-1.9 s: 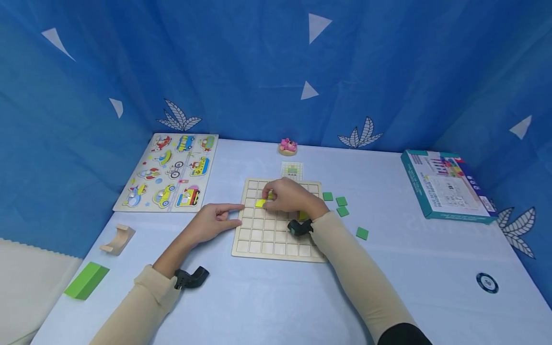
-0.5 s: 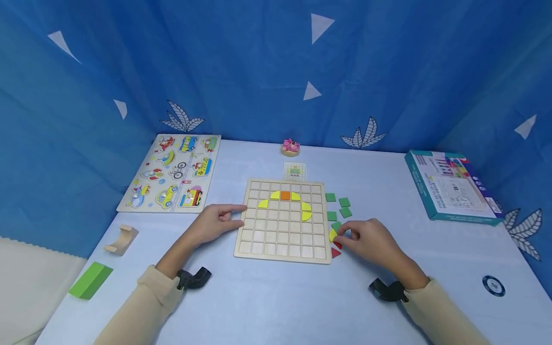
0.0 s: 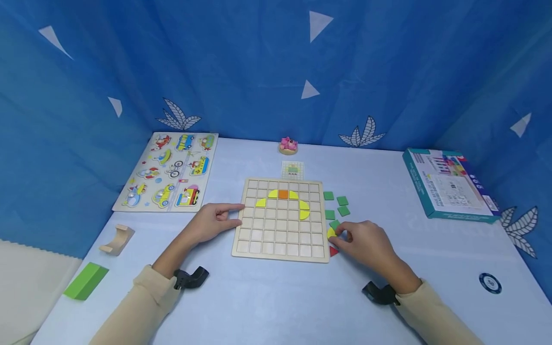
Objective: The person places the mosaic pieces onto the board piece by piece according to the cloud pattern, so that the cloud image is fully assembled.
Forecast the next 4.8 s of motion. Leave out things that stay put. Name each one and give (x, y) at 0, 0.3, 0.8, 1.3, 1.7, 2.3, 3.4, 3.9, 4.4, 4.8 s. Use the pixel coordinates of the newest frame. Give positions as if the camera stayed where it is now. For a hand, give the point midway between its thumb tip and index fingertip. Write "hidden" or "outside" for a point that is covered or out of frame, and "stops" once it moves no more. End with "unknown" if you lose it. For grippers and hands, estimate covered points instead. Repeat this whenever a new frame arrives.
yellow mosaic piece: (331, 233) (331, 233) (331, 232) (334, 229) (326, 220) (280, 216) (260, 212) stops
right hand: (334, 241) (335, 241) (336, 238) (338, 236) (328, 227) (283, 221) (261, 215) (261, 214) (260, 214) (283, 193)

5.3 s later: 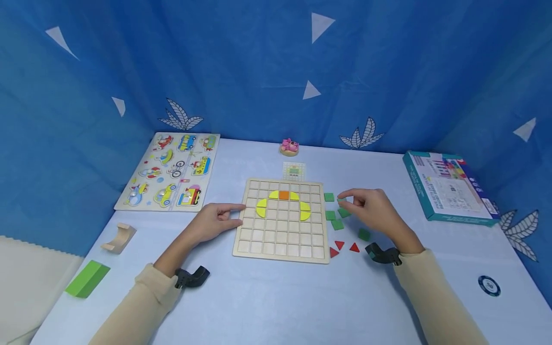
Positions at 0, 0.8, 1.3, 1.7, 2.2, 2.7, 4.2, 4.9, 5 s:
green square tile: (342, 201) (342, 202) (342, 202) (342, 201) (338, 197) (311, 201) (273, 203) stops
right hand: (341, 202) (348, 203) (346, 203) (347, 202) (344, 199) (315, 203) (275, 203) (291, 194) (301, 193)

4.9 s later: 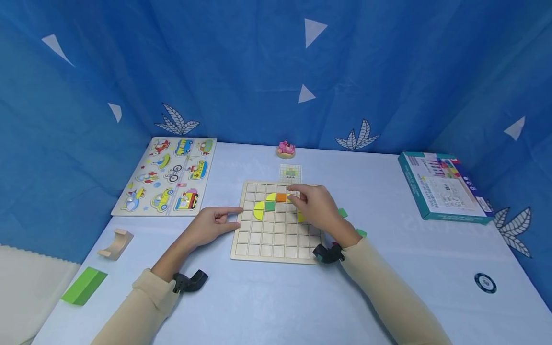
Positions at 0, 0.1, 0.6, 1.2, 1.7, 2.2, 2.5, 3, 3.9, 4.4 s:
green square tile: (362, 233) (362, 233) (362, 233) (360, 234) (361, 234) (360, 232) (351, 230) (319, 218) (282, 205) (280, 206)
right hand: (287, 196) (298, 195) (346, 222) (366, 239) (367, 240) (366, 239) (356, 236) (323, 223) (282, 206) (282, 206)

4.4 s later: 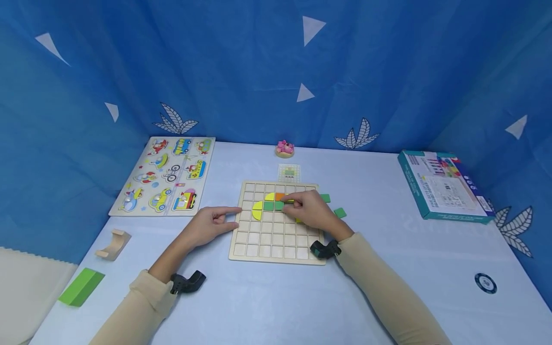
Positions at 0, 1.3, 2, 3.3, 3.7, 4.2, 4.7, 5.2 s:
green square tile: (340, 213) (340, 213) (340, 213) (328, 211) (308, 209) (289, 206) stops
right hand: (280, 206) (334, 207) (344, 214) (332, 214) (310, 212) (291, 209) (291, 208) (305, 198)

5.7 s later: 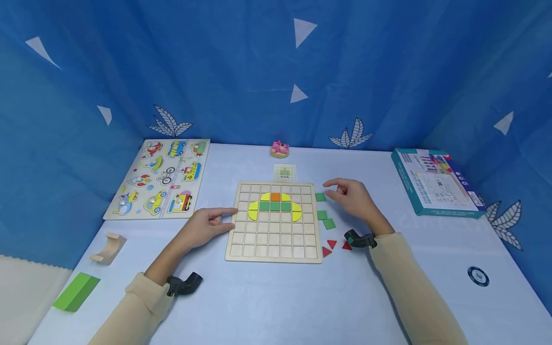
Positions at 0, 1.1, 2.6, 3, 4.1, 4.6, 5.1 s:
green square tile: (320, 196) (319, 197) (288, 215) stops
right hand: (325, 190) (322, 199) (288, 218) (286, 219) (321, 217) stops

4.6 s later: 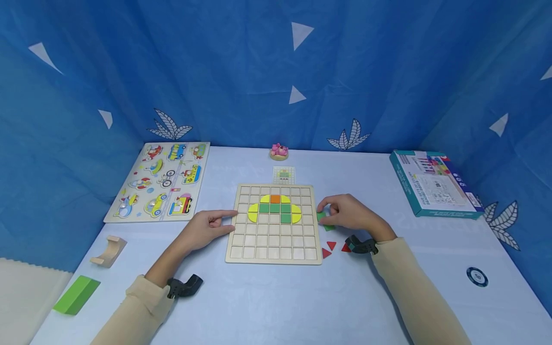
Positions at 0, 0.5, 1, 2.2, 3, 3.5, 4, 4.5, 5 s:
green square tile: (321, 217) (321, 216) (317, 215) (274, 216) stops
right hand: (318, 219) (317, 221) (312, 219) (269, 222) (270, 218) (293, 213) (332, 226) stops

